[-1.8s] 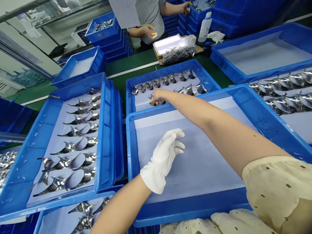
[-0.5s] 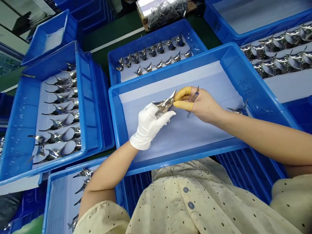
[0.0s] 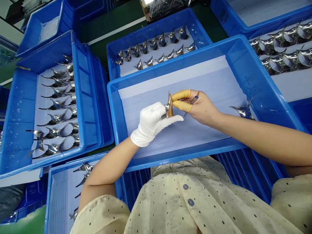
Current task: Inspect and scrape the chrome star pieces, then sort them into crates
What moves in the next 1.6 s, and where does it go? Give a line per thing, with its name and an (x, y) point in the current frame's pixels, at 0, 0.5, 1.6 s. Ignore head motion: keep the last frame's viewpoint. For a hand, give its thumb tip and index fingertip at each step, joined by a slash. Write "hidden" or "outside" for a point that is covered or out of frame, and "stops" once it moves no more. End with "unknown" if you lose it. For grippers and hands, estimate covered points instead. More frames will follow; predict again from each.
chrome star piece: (169, 106) (169, 106) (177, 93)
thin metal scraper: (194, 101) (196, 100) (207, 89)
left hand: (185, 118)/(164, 119) (184, 116)/(163, 116) (178, 112)/(174, 104)
right hand: (170, 106)/(171, 103) (173, 103)/(174, 101) (183, 81)/(186, 82)

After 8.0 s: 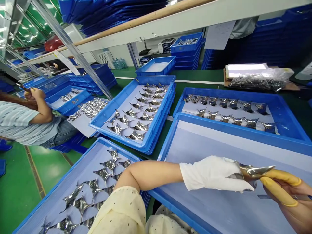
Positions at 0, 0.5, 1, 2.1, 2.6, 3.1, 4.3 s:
chrome star piece: (252, 173) (254, 171) (250, 172) (238, 171) (241, 171) (244, 166) (259, 172)
thin metal scraper: hidden hidden (292, 200) (277, 192) (286, 193) (290, 204) outside
left hand: (259, 197)/(249, 192) (266, 196)/(248, 189) (255, 192)/(246, 181) (254, 188)/(235, 178) (249, 185)/(239, 173) (249, 166)/(237, 169) (246, 183)/(239, 172)

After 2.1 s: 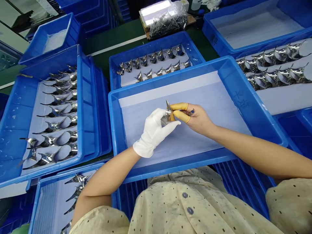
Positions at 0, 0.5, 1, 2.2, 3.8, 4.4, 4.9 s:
chrome star piece: (168, 114) (170, 113) (167, 109) (179, 106) (175, 110) (182, 100) (9, 115)
thin metal scraper: (190, 112) (194, 110) (194, 117) (206, 105) (199, 111) (196, 108) (193, 109)
left hand: (179, 120)/(169, 121) (177, 120)/(171, 115) (167, 107)/(167, 114) (176, 119)/(174, 113) (167, 111)/(169, 111) (168, 123)/(168, 120) (17, 120)/(14, 121)
right hand: (171, 114)/(167, 111) (174, 111)/(172, 110) (173, 121)/(172, 108) (186, 97)/(188, 98) (180, 109)/(174, 105) (184, 90)/(177, 94) (177, 105)/(174, 105)

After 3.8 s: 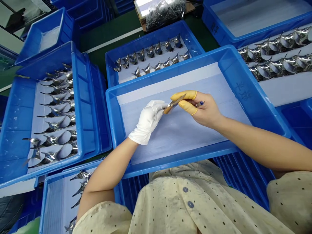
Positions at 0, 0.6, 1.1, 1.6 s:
chrome star piece: (173, 105) (179, 94) (9, 117) (29, 148)
thin metal scraper: (196, 105) (194, 102) (191, 103) (188, 100)
left hand: (165, 107)/(167, 106) (164, 118)/(165, 115) (17, 122)/(14, 123) (11, 133)/(3, 127)
right hand: (177, 103)/(171, 99) (181, 83)/(175, 88) (174, 99)/(172, 100) (168, 92)/(170, 93)

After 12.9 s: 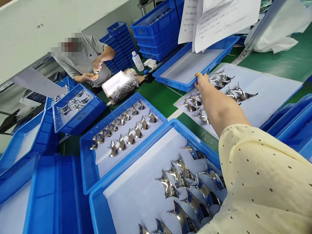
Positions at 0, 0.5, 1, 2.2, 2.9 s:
thin metal scraper: hidden hidden (169, 88) (161, 179) outside
chrome star piece: (167, 185) (167, 185) (167, 185) (166, 184) (131, 229)

